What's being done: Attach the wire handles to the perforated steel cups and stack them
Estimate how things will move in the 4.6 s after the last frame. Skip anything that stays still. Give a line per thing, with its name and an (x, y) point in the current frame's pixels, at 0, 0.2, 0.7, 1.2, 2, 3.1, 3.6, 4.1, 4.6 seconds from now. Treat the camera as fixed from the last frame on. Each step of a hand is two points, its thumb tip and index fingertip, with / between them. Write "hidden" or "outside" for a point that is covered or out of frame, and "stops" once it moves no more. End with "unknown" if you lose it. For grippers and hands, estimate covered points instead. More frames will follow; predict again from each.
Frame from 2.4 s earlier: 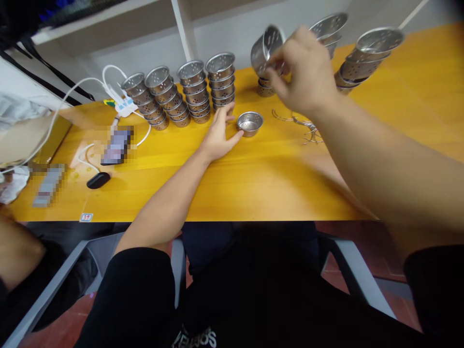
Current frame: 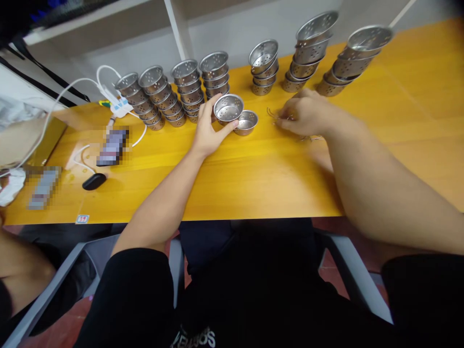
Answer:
perforated steel cup: (228, 109) (231, 109) (242, 111) (244, 115) stops
perforated steel cup: (263, 56) (263, 56) (263, 56) (263, 56) (263, 56) (260, 39) (229, 111) (232, 115) (234, 115)
left hand: (235, 124)/(222, 97) (236, 125)/(223, 97) (241, 126)/(232, 97) (241, 129)/(240, 109) (238, 128)/(236, 105) (233, 127)/(224, 102) (240, 128)/(226, 93) (241, 128)/(232, 99) (241, 132)/(234, 98)
right hand: (274, 123)/(277, 118) (262, 117)/(256, 100) (249, 123)/(242, 108) (250, 124)/(250, 119) (245, 127)/(244, 118) (264, 58)/(257, 51) (223, 132)/(221, 122) (232, 136)/(229, 120) (237, 131)/(234, 120)

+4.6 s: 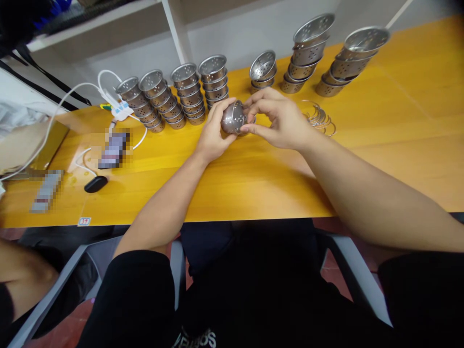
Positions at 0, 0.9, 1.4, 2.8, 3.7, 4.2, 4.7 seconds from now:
perforated steel cup: (244, 129) (244, 129) (235, 136) (237, 133) (239, 129) stops
perforated steel cup: (244, 117) (244, 117) (234, 128) (238, 125) (240, 122) stops
perforated steel cup: (233, 117) (223, 110) (233, 116) (235, 112) (240, 108) stops
perforated steel cup: (262, 66) (262, 66) (262, 66) (262, 67) (261, 54) (229, 112) (228, 111)
left hand: (241, 134)/(234, 100) (229, 122)/(218, 100) (235, 132)/(226, 107) (239, 133)/(228, 106) (237, 129)/(219, 97) (237, 130)/(222, 88) (240, 128)/(228, 91)
right hand: (237, 133)/(234, 122) (244, 129)/(243, 107) (238, 140)/(236, 98) (256, 88)/(264, 71) (259, 76)/(257, 74) (224, 135)/(225, 130) (231, 134)/(227, 117)

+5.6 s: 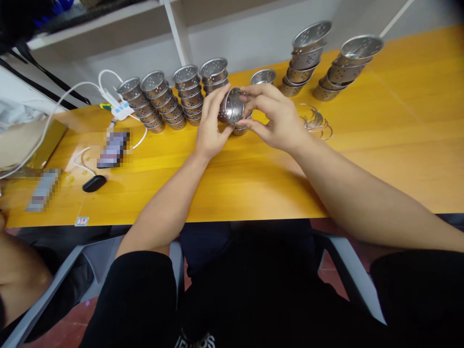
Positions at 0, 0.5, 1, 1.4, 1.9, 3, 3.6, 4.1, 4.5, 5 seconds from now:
perforated steel cup: (239, 130) (239, 130) (239, 130) (239, 130) (239, 130) (241, 130) (244, 113) stops
perforated steel cup: (240, 123) (240, 123) (240, 123) (240, 123) (240, 123) (241, 122) (246, 105) stops
perforated steel cup: (242, 110) (242, 110) (242, 110) (242, 110) (242, 110) (241, 113) (247, 96) stops
perforated steel cup: (232, 106) (223, 101) (225, 99) (230, 97) (241, 97) (240, 100) (248, 84) stops
perforated steel cup: (263, 78) (263, 78) (263, 78) (263, 78) (263, 78) (263, 78) (263, 78) (264, 76) (284, 55) (234, 119)
left hand: (236, 124)/(228, 88) (231, 117)/(209, 82) (228, 115)/(211, 85) (231, 110)/(217, 83) (236, 114)/(230, 88) (232, 119)/(224, 94) (238, 137)/(241, 129) (237, 138)/(241, 133) (239, 134)/(241, 123) (237, 134)/(231, 106)
right hand: (234, 132)/(237, 118) (251, 112)/(246, 101) unknown

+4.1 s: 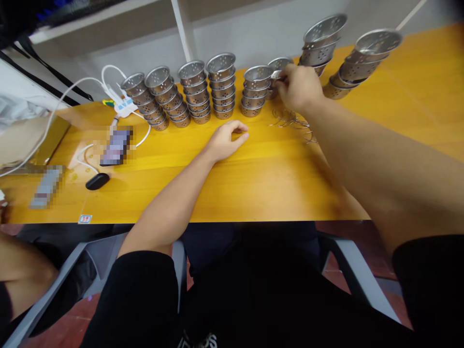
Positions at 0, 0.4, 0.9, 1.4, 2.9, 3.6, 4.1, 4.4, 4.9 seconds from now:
perforated steel cup: (279, 71) (312, 43) (245, 117) (246, 119) (245, 123) (288, 73) (268, 68) (261, 67) (258, 70)
left hand: (242, 137)/(247, 132) (245, 132)/(246, 121) (243, 133)/(237, 103) (246, 130)/(245, 104) (250, 136)/(243, 113) (249, 140)/(247, 118) (245, 139)/(245, 121) stops
right hand: (278, 85)/(277, 82) (289, 77)/(285, 74) (236, 134)/(235, 122) (236, 129)/(241, 123) (281, 122)/(282, 115) (266, 100)/(272, 71) unknown

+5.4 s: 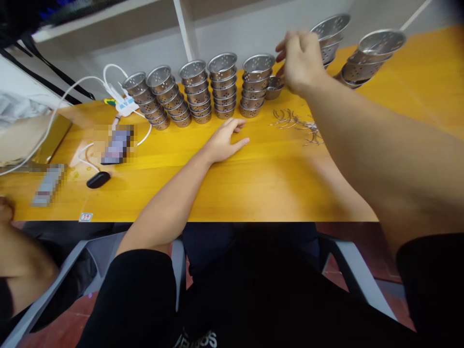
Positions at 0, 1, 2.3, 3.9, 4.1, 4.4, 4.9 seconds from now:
perforated steel cup: (273, 89) (262, 107) (242, 124) hidden (267, 46) (260, 55) (259, 56)
left hand: (244, 141)/(245, 124) (247, 142)/(246, 113) (247, 135)/(248, 109) (249, 137)/(244, 113) stops
right hand: (286, 34)/(266, 53) (258, 125)/(256, 124) (246, 136)/(255, 129) unknown

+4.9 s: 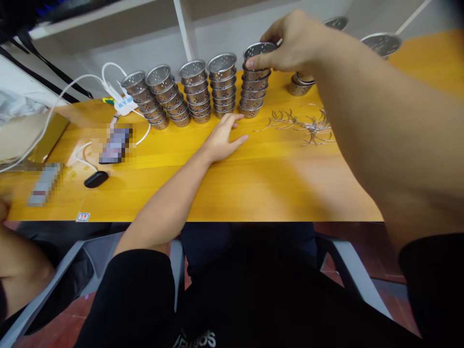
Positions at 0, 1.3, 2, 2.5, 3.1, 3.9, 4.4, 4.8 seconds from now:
nested perforated steel cups: (336, 25) (307, 21) (239, 119) (237, 118) (237, 120) (238, 120) (238, 120) (241, 124)
curved wire handle: hidden hidden hidden hidden hidden hidden (292, 123) (244, 113)
left hand: (245, 138)/(244, 117) (245, 137)/(245, 117) (245, 137)/(236, 105) (243, 133)/(232, 106) (244, 134)/(234, 107) (244, 136)/(235, 107) (243, 133)/(235, 105) (245, 139)/(241, 109)
right hand: (244, 75)/(259, 53) (259, 81)/(269, 56) (236, 138)/(234, 125) (260, 123)/(261, 111) (285, 125)/(278, 130) (313, 100)/(305, 99) (302, 117)/(289, 124) (254, 125)/(242, 121)

